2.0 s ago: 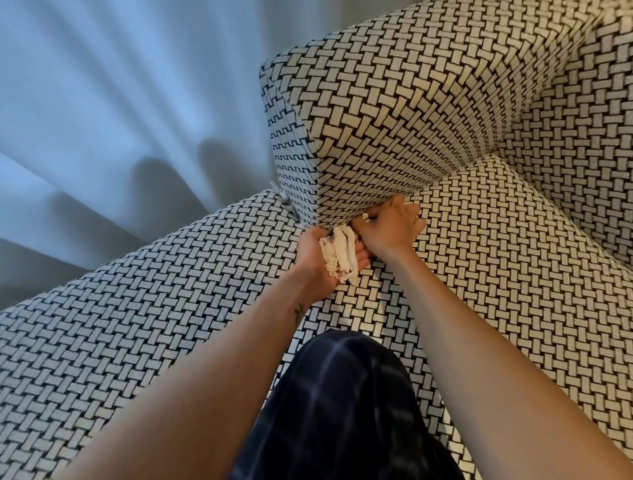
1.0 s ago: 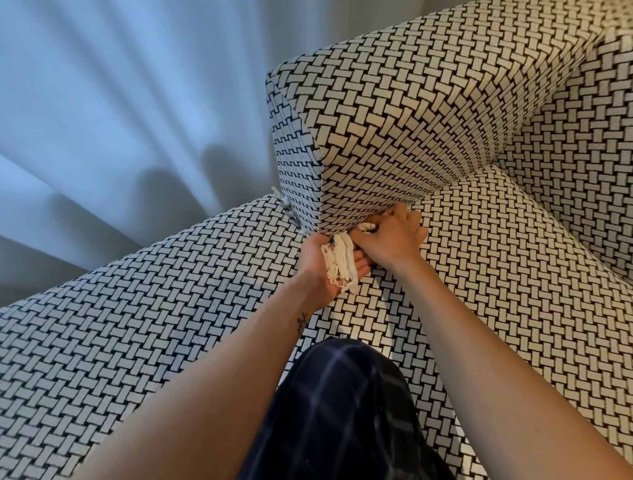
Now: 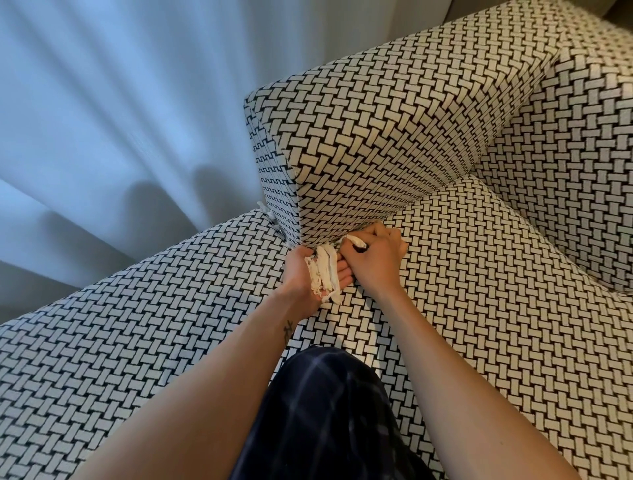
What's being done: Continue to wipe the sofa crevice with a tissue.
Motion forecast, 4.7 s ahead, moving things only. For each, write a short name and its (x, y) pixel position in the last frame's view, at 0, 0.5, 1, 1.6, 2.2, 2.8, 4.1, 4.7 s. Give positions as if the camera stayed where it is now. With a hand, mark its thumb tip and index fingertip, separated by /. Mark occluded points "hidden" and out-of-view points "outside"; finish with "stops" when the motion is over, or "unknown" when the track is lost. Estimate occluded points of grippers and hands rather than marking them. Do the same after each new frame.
crumpled white tissue wad: (323, 272) (322, 271) (327, 265) (317, 267) (324, 264) (416, 247) outside outside
small silver coin: hidden hidden hidden (356, 265) (410, 256) (484, 243) outside outside
left hand: (309, 254)/(342, 260) (313, 254)/(335, 260) (318, 252)/(344, 262) (307, 256)/(331, 266) (316, 247)/(340, 257) (436, 227)/(448, 240) outside outside
right hand: (342, 237)/(342, 239) (334, 253)/(332, 239) (340, 271)/(349, 237) (362, 275)/(366, 249) (367, 273)/(359, 253) (493, 234)/(484, 220) outside outside

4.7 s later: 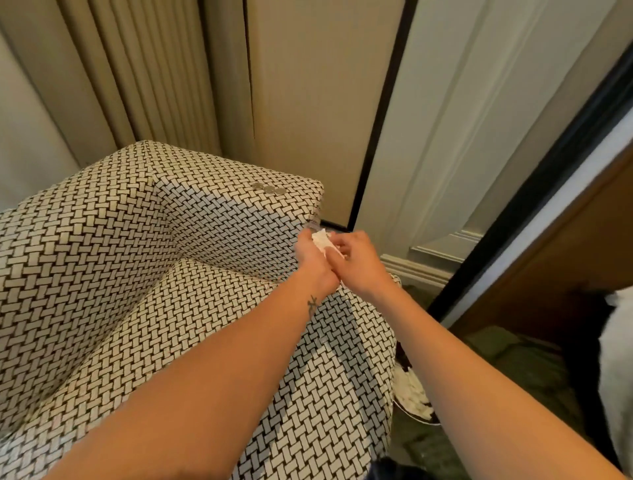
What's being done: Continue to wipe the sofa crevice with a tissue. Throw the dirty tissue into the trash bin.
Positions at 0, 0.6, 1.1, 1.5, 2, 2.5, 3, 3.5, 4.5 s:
crumpled white tissue wad: (324, 242) (410, 325) (413, 384) (413, 384) (413, 384) hidden hidden hidden hidden
left hand: (311, 227)/(340, 230) (412, 311)/(439, 323) (417, 356)/(418, 362) (405, 349)/(422, 355) (245, 336)/(279, 339) (5, 414)/(54, 393) outside/(3, 453) outside/(20, 443) outside/(10, 448)
right hand: (325, 248)/(324, 242) (430, 338)/(426, 327) (437, 371)/(432, 362) (412, 362)/(406, 349) (260, 353)/(256, 336) (25, 414)/(15, 399) (4, 428)/(28, 413) (11, 423)/(58, 395) (8, 425)/(26, 412)

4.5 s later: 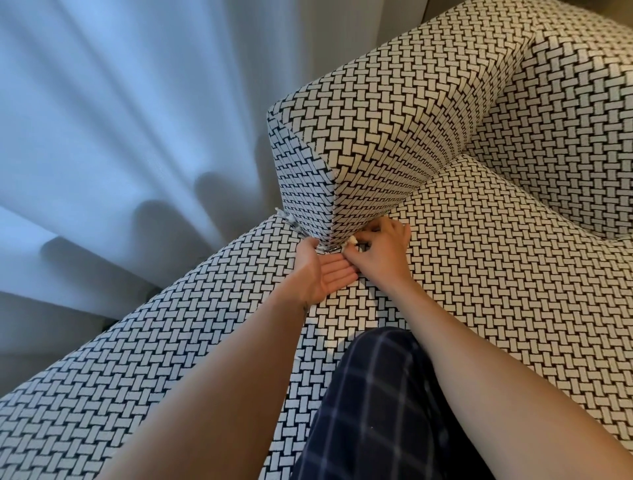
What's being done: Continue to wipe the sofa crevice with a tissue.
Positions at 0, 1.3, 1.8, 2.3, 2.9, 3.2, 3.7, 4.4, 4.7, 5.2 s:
twisted white tissue scraps: (352, 240) (342, 250) (340, 255) (329, 263) (326, 274) (321, 277) (319, 272) stops
left hand: (319, 242)/(350, 262) (322, 242)/(345, 260) (321, 243)/(350, 260) (322, 246)/(347, 255) (325, 259)/(344, 257) (316, 263)/(333, 265) (311, 253)/(339, 256) (314, 253)/(333, 256) (312, 248)/(333, 256) (312, 251)/(328, 258)
right hand: (345, 243)/(350, 238) (350, 240)/(347, 246) (352, 247)/(340, 243) (334, 247)/(335, 246) (345, 246)/(343, 244) (345, 248)/(342, 244) (334, 246)/(339, 249) (322, 255)/(342, 247) stops

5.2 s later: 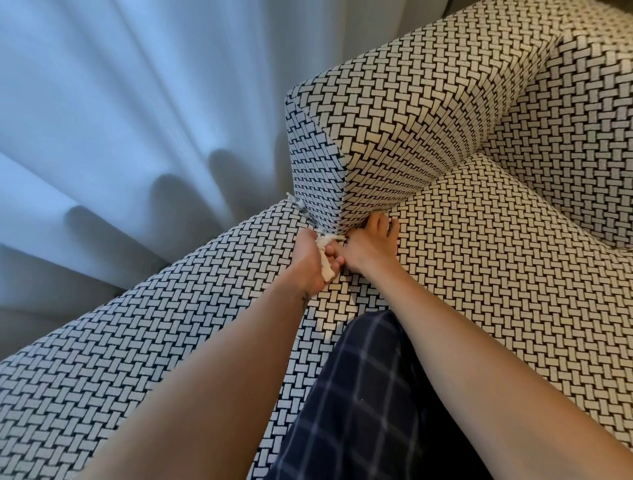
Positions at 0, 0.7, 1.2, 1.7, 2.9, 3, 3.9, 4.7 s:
right hand: (328, 239)/(353, 239) (334, 239)/(348, 248) (334, 246)/(340, 249) (330, 242)/(335, 254) (344, 243)/(344, 244) (347, 241)/(347, 234) (331, 236)/(340, 248) (339, 243)/(343, 261)

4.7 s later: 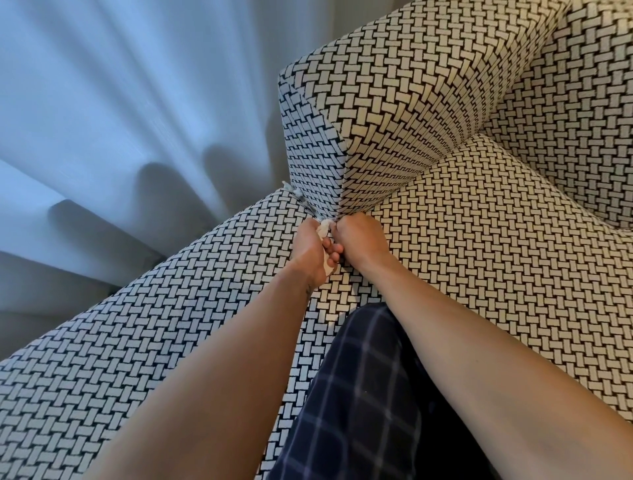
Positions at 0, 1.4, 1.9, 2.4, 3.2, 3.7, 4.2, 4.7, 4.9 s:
twisted white tissue scraps: (324, 245) (327, 242) (329, 244) (329, 247) (326, 246) (437, 201) outside outside outside
small silver coin: hidden hidden hidden hidden hidden (469, 217) outside outside outside
left hand: (319, 229)/(333, 237) (319, 228)/(334, 239) (320, 223)/(341, 233) (325, 222)/(338, 234) (324, 222)/(335, 236) (437, 188)/(452, 206) outside outside outside
right hand: (339, 231)/(343, 251) (339, 226)/(348, 237) (341, 241)/(331, 220) (360, 227)/(345, 222) (345, 247)/(346, 244) (480, 218)/(481, 209) outside outside outside

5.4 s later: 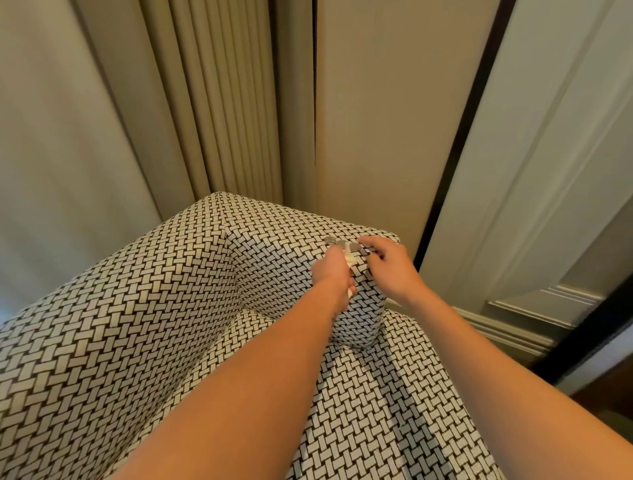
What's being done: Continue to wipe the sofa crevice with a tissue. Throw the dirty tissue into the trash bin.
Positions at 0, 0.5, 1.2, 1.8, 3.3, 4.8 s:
twisted white tissue scraps: (351, 261) (430, 357) outside outside hidden hidden
left hand: (340, 255)/(349, 260) (425, 333)/(449, 344) (568, 456)/(575, 478) (544, 463)/(529, 465) outside outside
right hand: (374, 255)/(355, 239) (427, 375)/(423, 333) outside outside outside outside

